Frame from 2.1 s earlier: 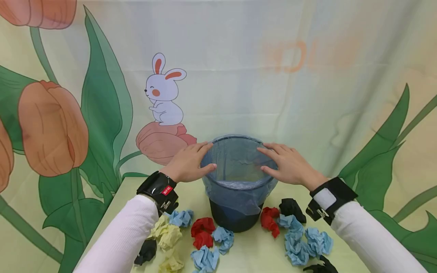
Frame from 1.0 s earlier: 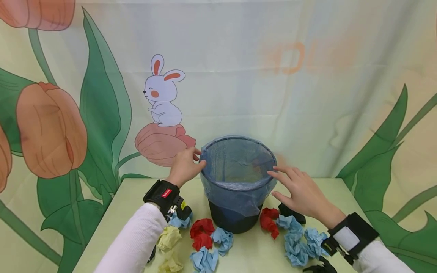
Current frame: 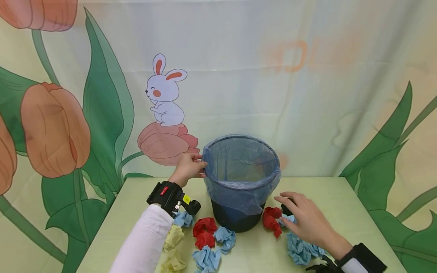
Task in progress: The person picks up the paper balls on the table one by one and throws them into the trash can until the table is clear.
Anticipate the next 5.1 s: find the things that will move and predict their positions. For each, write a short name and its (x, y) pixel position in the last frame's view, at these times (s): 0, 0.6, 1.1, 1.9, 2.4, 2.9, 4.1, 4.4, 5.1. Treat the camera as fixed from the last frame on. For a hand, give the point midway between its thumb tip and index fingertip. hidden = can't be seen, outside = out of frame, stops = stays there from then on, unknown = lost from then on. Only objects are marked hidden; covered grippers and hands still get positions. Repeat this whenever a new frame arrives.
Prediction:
black crumpled paper ball: (319, 266) (319, 266) (319, 266) (319, 266) (319, 266) (319, 266) (317, 261) (313, 251) (304, 222)
right hand: (266, 200) (269, 213) (276, 223) (283, 237) (291, 248) (291, 249) (296, 257) unknown

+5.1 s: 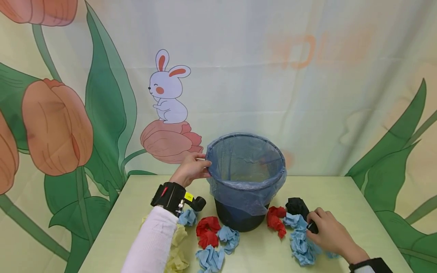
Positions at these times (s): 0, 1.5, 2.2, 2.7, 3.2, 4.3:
black crumpled paper ball: (313, 227) (303, 173) (295, 152) (286, 148) (271, 151) (261, 159)
right hand: (292, 218) (284, 170) (277, 152) (270, 148) (256, 151) (244, 157)

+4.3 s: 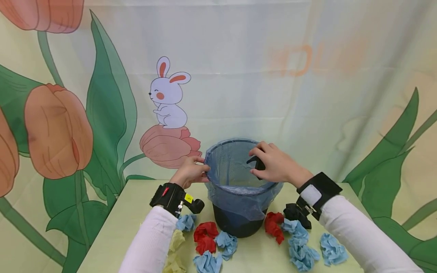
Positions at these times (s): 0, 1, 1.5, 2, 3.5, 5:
right hand: (242, 161) (248, 166) (259, 174) (271, 192) (275, 237) (277, 245)

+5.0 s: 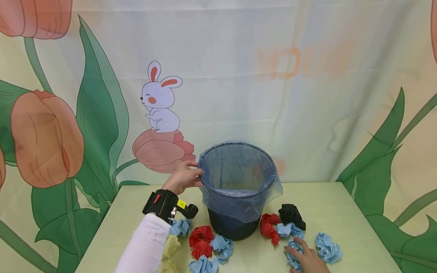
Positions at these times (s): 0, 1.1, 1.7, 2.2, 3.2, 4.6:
light blue crumpled paper ball: (294, 256) (296, 257) (297, 249) (299, 237) (295, 218) (286, 182)
right hand: (273, 247) (273, 252) (279, 238) (280, 223) (278, 209) (271, 177)

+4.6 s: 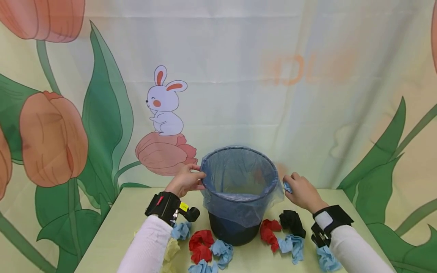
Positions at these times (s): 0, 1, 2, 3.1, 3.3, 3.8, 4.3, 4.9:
light blue crumpled paper ball: (288, 187) (282, 166) (253, 174) (245, 187) hidden hidden hidden hidden
right hand: (272, 182) (266, 162) (241, 170) (233, 172) (235, 171) (249, 174) (267, 175) (276, 191)

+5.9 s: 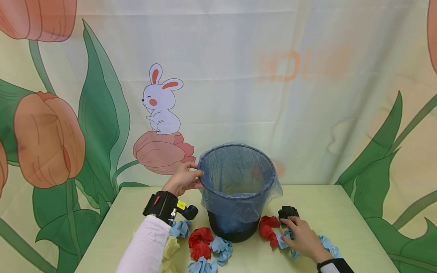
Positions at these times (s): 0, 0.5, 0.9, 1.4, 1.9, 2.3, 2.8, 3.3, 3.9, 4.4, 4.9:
light blue crumpled paper ball: (287, 242) (285, 242) (284, 244) (283, 247) (283, 252) (286, 250) (289, 238) (288, 217) (292, 199) (295, 185) (292, 174)
right hand: (269, 218) (268, 229) (268, 234) (269, 238) (268, 245) (270, 241) (273, 228) (275, 209) (279, 193) (281, 181) (279, 172)

